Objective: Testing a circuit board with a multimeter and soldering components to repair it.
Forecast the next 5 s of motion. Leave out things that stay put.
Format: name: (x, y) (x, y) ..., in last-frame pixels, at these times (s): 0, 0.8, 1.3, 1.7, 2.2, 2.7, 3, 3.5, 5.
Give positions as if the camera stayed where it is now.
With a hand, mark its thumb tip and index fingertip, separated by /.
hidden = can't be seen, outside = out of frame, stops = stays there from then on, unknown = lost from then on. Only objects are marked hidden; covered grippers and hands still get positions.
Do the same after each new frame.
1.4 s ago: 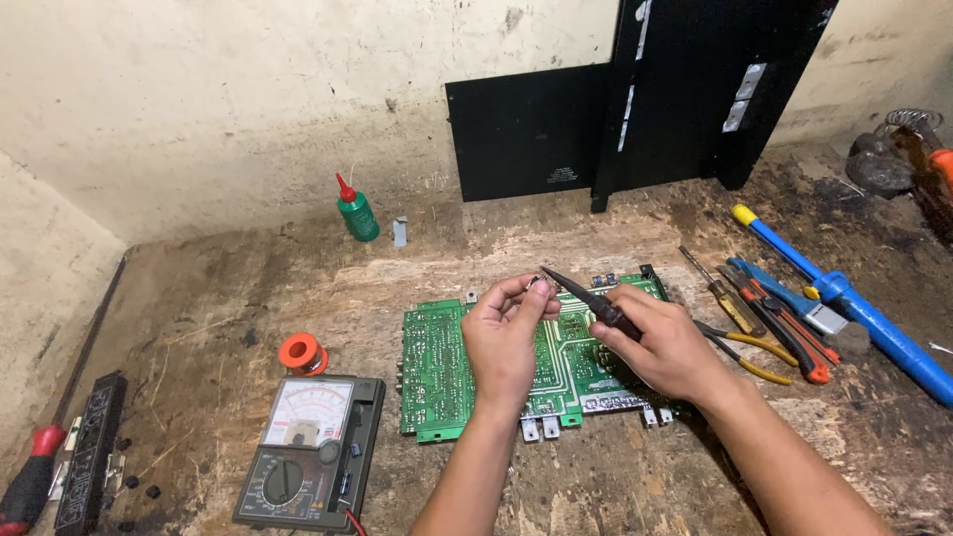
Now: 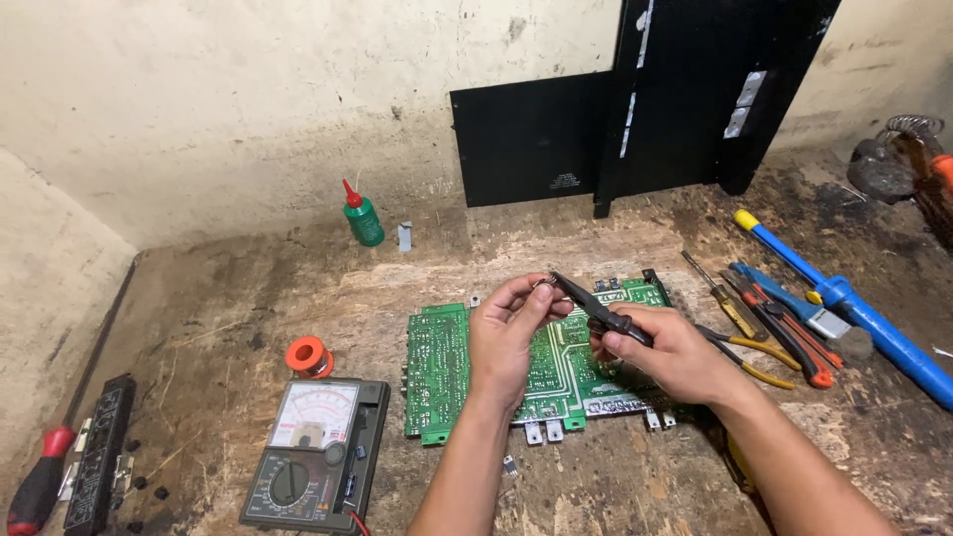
dark long-nose pliers: (603, 313) (685, 265) (747, 286) stops
small electronic component: (546, 283) (535, 280) (556, 288) (559, 290) (562, 291) (554, 486) (526, 486) stops
red and black multimeter test leads: (360, 524) (360, 524) (360, 524) (360, 524) (360, 524) (360, 524) (360, 524) (360, 524) outside
left hand: (545, 290)/(546, 279) (530, 285)/(535, 275) (558, 297)/(560, 290) (562, 299)/(563, 292) (567, 304)/(556, 297) (562, 499)/(561, 491) (514, 488)/(510, 479) (500, 510)/(512, 488) outside
right hand: (597, 334)/(613, 361) (679, 296)/(692, 305) (860, 408)/(747, 416) unknown

